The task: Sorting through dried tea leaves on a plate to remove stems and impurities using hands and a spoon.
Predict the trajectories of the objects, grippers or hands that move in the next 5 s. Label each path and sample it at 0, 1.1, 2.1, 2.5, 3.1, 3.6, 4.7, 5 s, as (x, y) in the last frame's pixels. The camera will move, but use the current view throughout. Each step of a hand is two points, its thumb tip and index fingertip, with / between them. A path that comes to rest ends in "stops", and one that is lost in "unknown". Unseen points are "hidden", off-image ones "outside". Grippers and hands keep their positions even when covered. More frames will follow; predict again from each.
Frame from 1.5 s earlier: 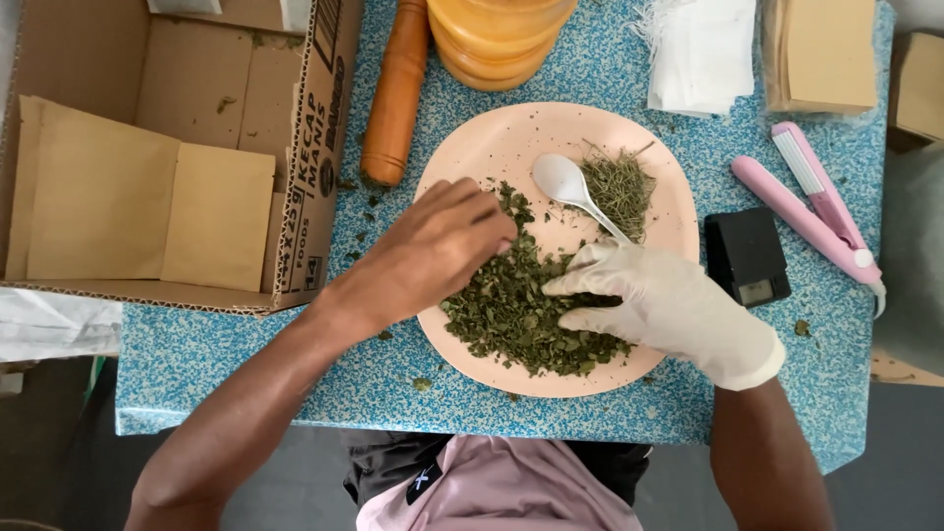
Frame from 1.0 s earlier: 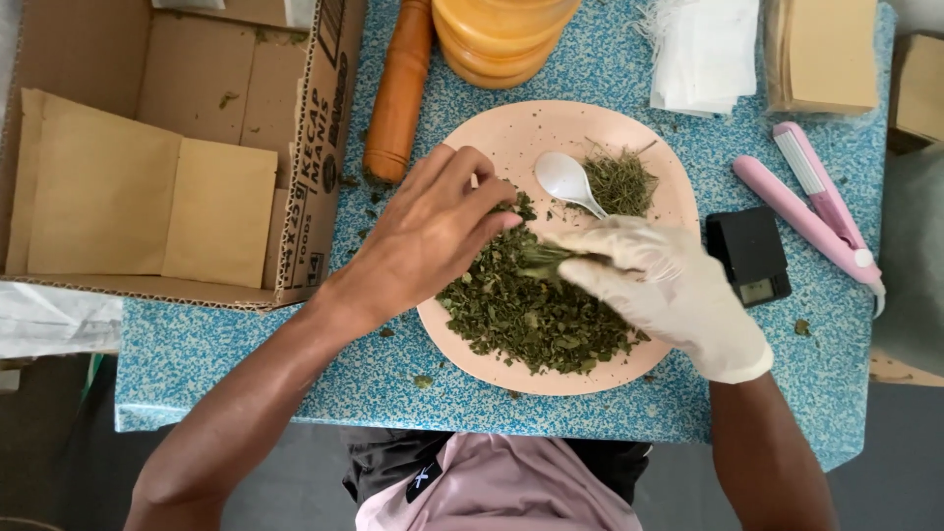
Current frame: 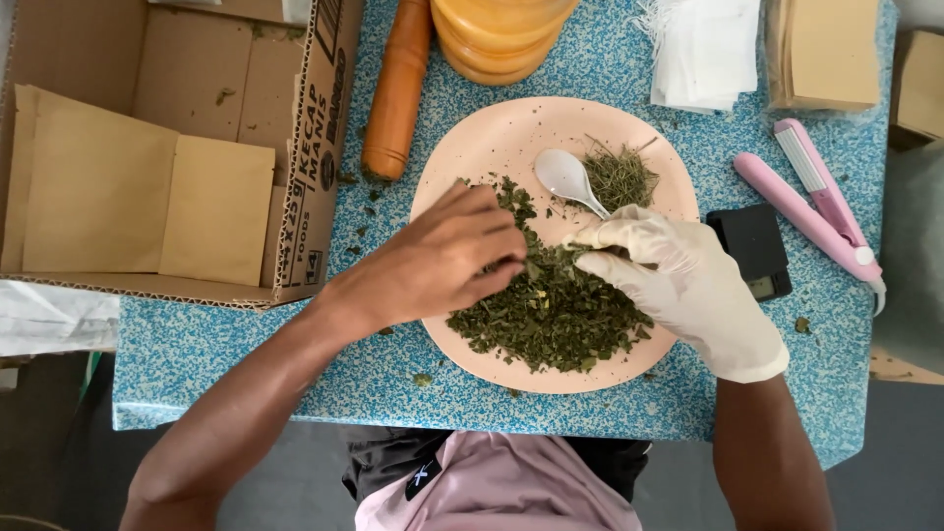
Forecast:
pile of dried green tea leaves: (537, 304) (539, 304) (537, 305) (535, 308) (536, 308) (536, 308) (560, 298) (536, 302)
left hand: (519, 276)/(515, 263) (518, 299)/(525, 282) (524, 286)/(531, 280) (522, 272)/(529, 273) (523, 277)/(538, 273) (519, 279)/(530, 273) (537, 309)/(544, 292) (532, 277)/(516, 256)
right hand: (582, 261)/(575, 238) (579, 279)/(558, 266) (549, 285)/(555, 283) (551, 290)/(554, 283) (553, 286)/(550, 279) (550, 295)/(552, 262) (604, 244)/(585, 237) (577, 315)/(562, 287)

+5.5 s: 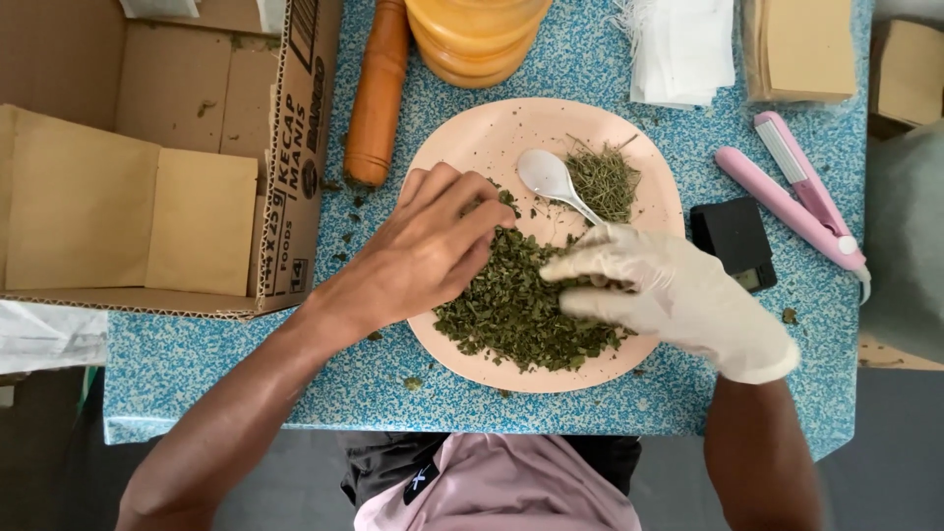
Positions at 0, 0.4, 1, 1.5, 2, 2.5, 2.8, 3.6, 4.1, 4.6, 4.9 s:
pile of dried green tea leaves: (522, 301) (524, 300) (529, 301) (527, 301) (530, 305) (533, 310) (532, 308) (539, 298) stops
left hand: (480, 237)/(505, 229) (499, 246)/(514, 236) (516, 256)/(513, 243) (520, 265)/(514, 249) (528, 277)/(524, 270) (533, 290)/(534, 279) (523, 281)/(528, 274) (502, 249)/(523, 240) (527, 312)/(539, 277) (512, 299)/(526, 281) (517, 279)/(517, 263)
right hand: (565, 306)/(541, 276) (562, 296)/(543, 280) (575, 277)/(554, 271) (573, 293)/(577, 293) (564, 291)/(554, 282) (547, 291)/(550, 284) (551, 295)/(561, 279) (647, 183)/(656, 180) (598, 314)/(599, 282) (585, 274)/(581, 257) (582, 278)/(574, 270)

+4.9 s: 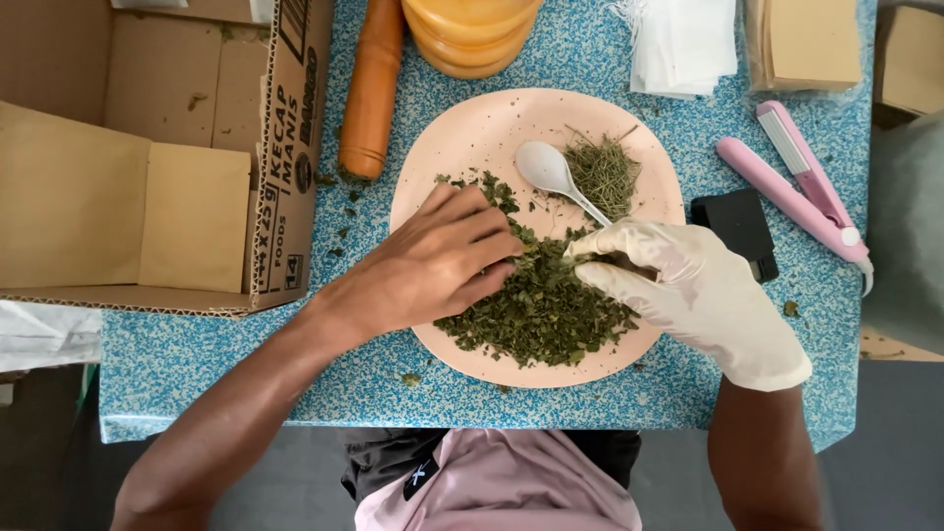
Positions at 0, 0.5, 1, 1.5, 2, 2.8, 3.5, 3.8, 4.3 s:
left hand: (515, 274)/(515, 257) (507, 262)/(510, 249) (481, 240)/(480, 228) (509, 291)/(499, 279) (506, 347)/(516, 298) (510, 285)/(506, 271) (508, 277)/(496, 261) (500, 294)/(503, 283) (507, 288)/(500, 281)
right hand: (581, 272)/(573, 264) (569, 267)/(569, 243) (568, 279)/(562, 255) (565, 297)/(552, 272) (548, 305)/(538, 274) (574, 276)/(567, 257) (562, 303)/(551, 274) (548, 291)/(531, 269) (536, 298)/(530, 269)

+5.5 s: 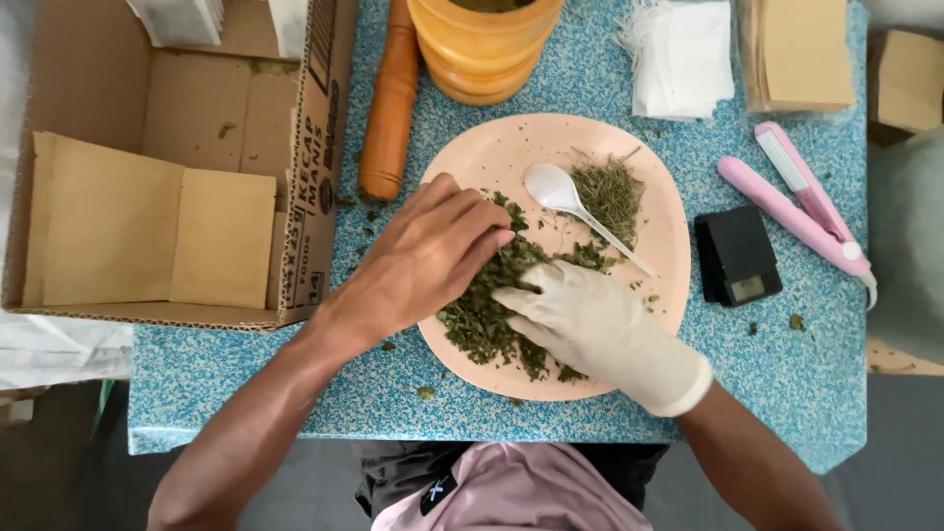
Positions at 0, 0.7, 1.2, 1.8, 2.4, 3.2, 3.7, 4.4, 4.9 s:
pile of dried green tea leaves: (504, 301) (504, 303) (513, 302) (523, 314) (529, 305) (520, 305) (514, 307) stops
left hand: (507, 242)/(501, 233) (492, 250)/(479, 242) (465, 256)/(457, 255) (509, 276)/(511, 281) (487, 254)/(497, 251) (468, 249)/(492, 245) (480, 244)/(499, 241) (483, 314)/(483, 311) (500, 283)/(511, 286)
right hand: (510, 318)/(496, 289) (517, 301)/(511, 279) (529, 291)/(534, 273) (536, 282)/(538, 275) (573, 237)/(566, 224) (547, 259)/(550, 253) (533, 294)/(536, 279) (534, 292)/(552, 293) (527, 300)/(540, 286)

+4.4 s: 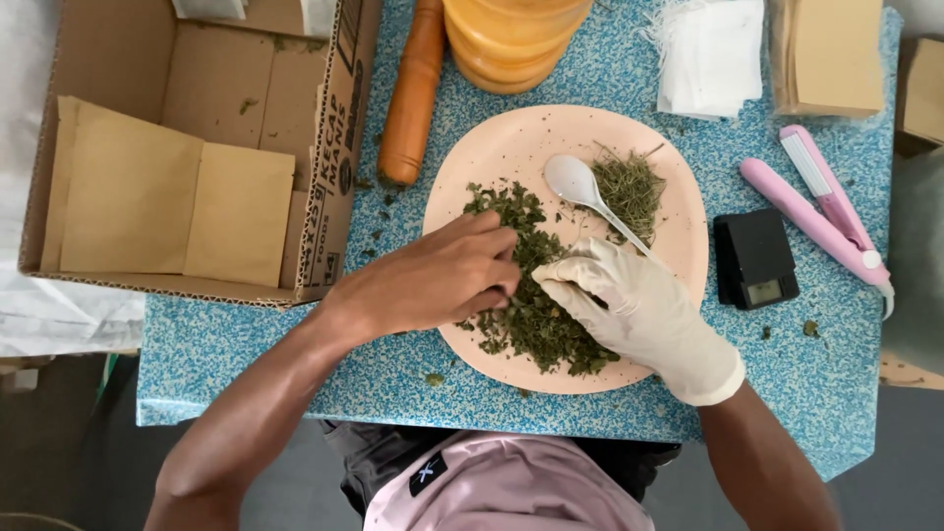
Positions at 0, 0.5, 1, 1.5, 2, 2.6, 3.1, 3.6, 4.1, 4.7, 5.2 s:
pile of dried green tea leaves: (531, 301) (533, 305) (531, 302) (522, 295) (533, 286) (535, 304) (536, 306) (562, 295) (551, 281) (524, 294) (544, 305)
left hand: (497, 304)/(496, 302) (516, 274)/(527, 277) (517, 263)/(543, 260) (519, 259)/(536, 245) (520, 243)/(526, 240) (528, 277)/(533, 280) (527, 279)/(530, 281) (525, 274)/(506, 269) (516, 226)/(502, 226) (504, 201)/(486, 212) (538, 270)/(535, 260)
right hand: (549, 285)/(567, 286) (541, 292)/(553, 279) (551, 285)/(559, 274) (519, 314)/(518, 303) (518, 333)/(514, 323) (543, 286)/(546, 270) (545, 281)/(548, 266) (654, 204)/(664, 193) (498, 348)/(485, 315) (536, 290)/(534, 279) (558, 280)/(554, 263)

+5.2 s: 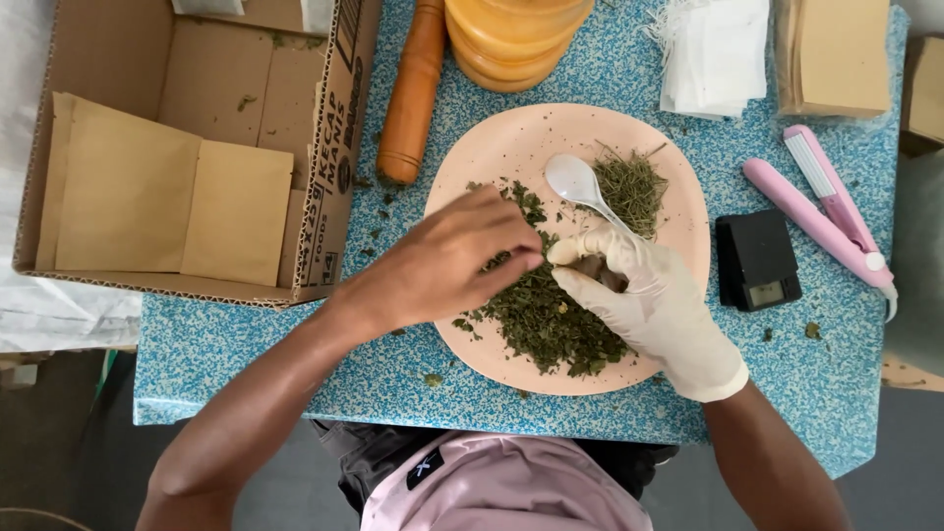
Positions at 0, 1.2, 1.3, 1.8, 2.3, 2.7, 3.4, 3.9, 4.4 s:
pile of dried green tea leaves: (543, 304) (550, 291) (550, 291) (550, 291) (537, 302) (538, 301) (559, 297) (563, 299) (542, 302)
left hand: (537, 268)/(534, 258) (498, 207)/(491, 201) (489, 211)/(480, 201) (486, 229)/(475, 230) (524, 269)/(516, 260) (522, 268)/(511, 263) (513, 256)/(502, 249) (512, 295)/(505, 277) (517, 275)/(502, 284)
right hand: (558, 278)/(554, 261) (656, 198)/(675, 205) (657, 202)/(666, 190) (624, 226)/(626, 210) (544, 274)/(530, 263) (547, 284)/(546, 263) (646, 203)/(647, 192) (624, 216)/(620, 195) (555, 281)/(557, 273)

